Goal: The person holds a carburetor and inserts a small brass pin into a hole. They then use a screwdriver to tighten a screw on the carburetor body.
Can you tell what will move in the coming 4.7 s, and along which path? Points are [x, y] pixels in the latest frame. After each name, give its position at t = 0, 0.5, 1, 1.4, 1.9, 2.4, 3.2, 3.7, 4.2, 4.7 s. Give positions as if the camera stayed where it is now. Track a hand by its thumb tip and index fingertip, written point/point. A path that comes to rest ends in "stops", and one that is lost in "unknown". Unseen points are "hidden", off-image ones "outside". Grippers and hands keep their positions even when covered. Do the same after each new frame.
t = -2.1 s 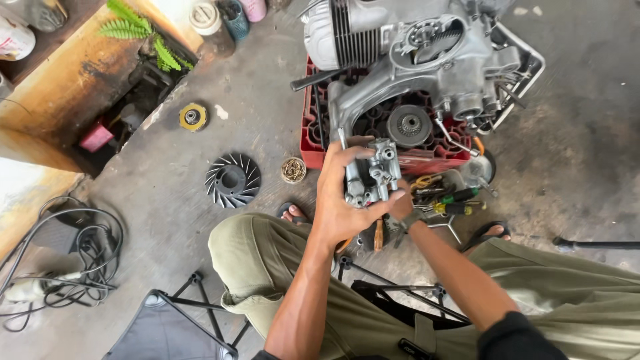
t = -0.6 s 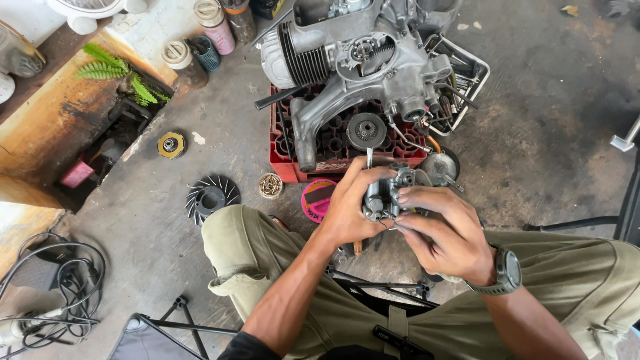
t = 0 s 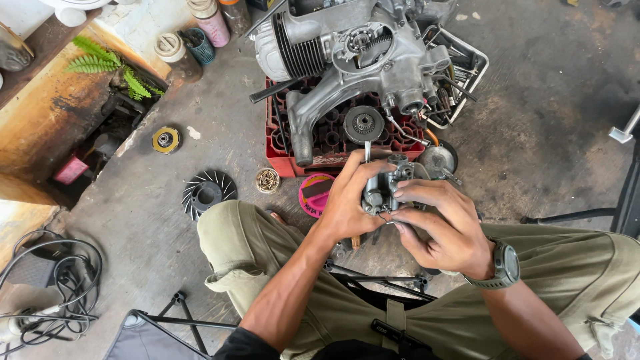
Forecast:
grey metal carburetor: [387, 188] [386, 188] [385, 187] [384, 183] [383, 178] [392, 185] [391, 185] [394, 184] [390, 177] [389, 175]
left hand: [407, 208]/[394, 165] [406, 209]/[397, 165] [405, 206]/[394, 166] [400, 202]/[393, 162] [395, 204]/[390, 157] [412, 211]/[400, 166] [412, 212]/[400, 166] [422, 210]/[404, 154] [406, 194]/[389, 143] [410, 204]/[385, 141]
right hand: [402, 219]/[394, 216] [399, 221]/[394, 215] [399, 221]/[392, 215] [403, 215]/[394, 212] [399, 202]/[391, 195] [412, 176]/[405, 175] [407, 183]/[399, 181] [421, 192]/[409, 189] [402, 201]/[391, 199] [428, 204]/[418, 184]

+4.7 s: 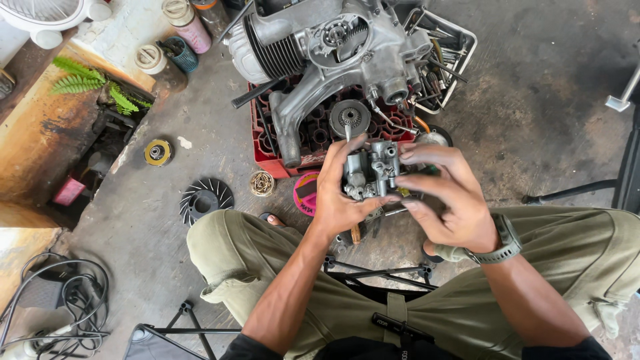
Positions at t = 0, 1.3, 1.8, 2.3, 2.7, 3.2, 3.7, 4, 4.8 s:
grey metal carburetor: [371, 171] [351, 164] [353, 165] [354, 164] [354, 164] [350, 165] [348, 167] [352, 164] [369, 149]
left hand: [395, 199]/[363, 136] [353, 166]/[346, 152] [359, 163]/[347, 155] [359, 162]/[349, 154] [357, 164]/[349, 155] [355, 165]/[345, 157] [352, 166]/[342, 158] [354, 165]/[347, 153] [380, 181]/[357, 132]
right hand: [409, 199]/[396, 179] [383, 193]/[386, 189] [385, 187]/[393, 195] [387, 183]/[393, 198] [382, 187]/[391, 196] [381, 187]/[394, 207] [377, 190]/[384, 201] [378, 187]/[379, 191] [413, 163]/[403, 174]

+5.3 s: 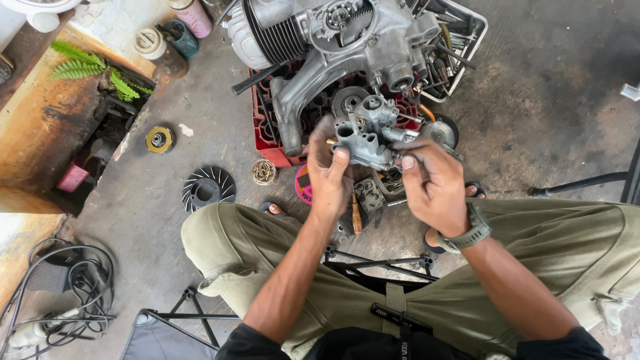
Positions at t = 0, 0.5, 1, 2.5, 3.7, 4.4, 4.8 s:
grey metal carburetor: [368, 132] [343, 152] stops
small brass screw pin: [396, 157] [365, 171] [363, 172] [367, 176] [366, 175] stops
left hand: [341, 148]/[331, 120] [305, 141]/[340, 128] [304, 144]/[334, 124] [311, 147]/[332, 124] stops
right hand: [409, 155]/[400, 164] [374, 168]/[372, 174] [372, 171]/[369, 179] [370, 173]/[371, 169] [370, 175]/[372, 170] [370, 172]/[369, 171] [364, 175]/[364, 174]

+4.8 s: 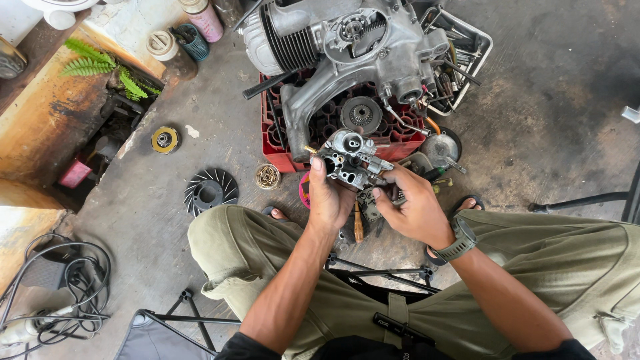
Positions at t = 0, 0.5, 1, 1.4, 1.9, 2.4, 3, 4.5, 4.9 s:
left hand: [320, 155]/[342, 130] [322, 157]/[343, 131] [323, 155]/[341, 132] [322, 155]/[344, 130] [313, 158]/[335, 135] [314, 157]/[339, 135] [316, 155]/[337, 135] [318, 152]/[347, 145] [318, 157]/[343, 148]
right hand: [376, 184]/[376, 183] [381, 180]/[381, 182] [388, 178]/[384, 184] [387, 180]/[382, 185] [375, 186]/[372, 190] [375, 188]/[375, 192] [375, 191]/[376, 197] [381, 191]/[381, 201] [380, 190]/[383, 203]

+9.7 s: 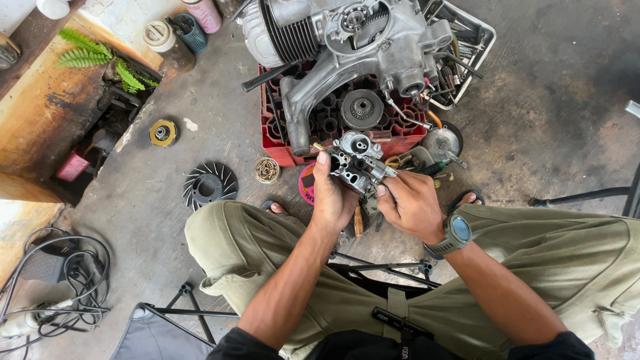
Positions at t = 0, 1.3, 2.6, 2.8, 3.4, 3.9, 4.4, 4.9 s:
right hand: [384, 188]/[388, 195] [378, 183]/[378, 187] [383, 183]/[382, 195] [380, 180]/[383, 201] [377, 187]/[378, 185] [375, 187]/[380, 183] [381, 185]/[382, 195] [381, 186]/[381, 198]

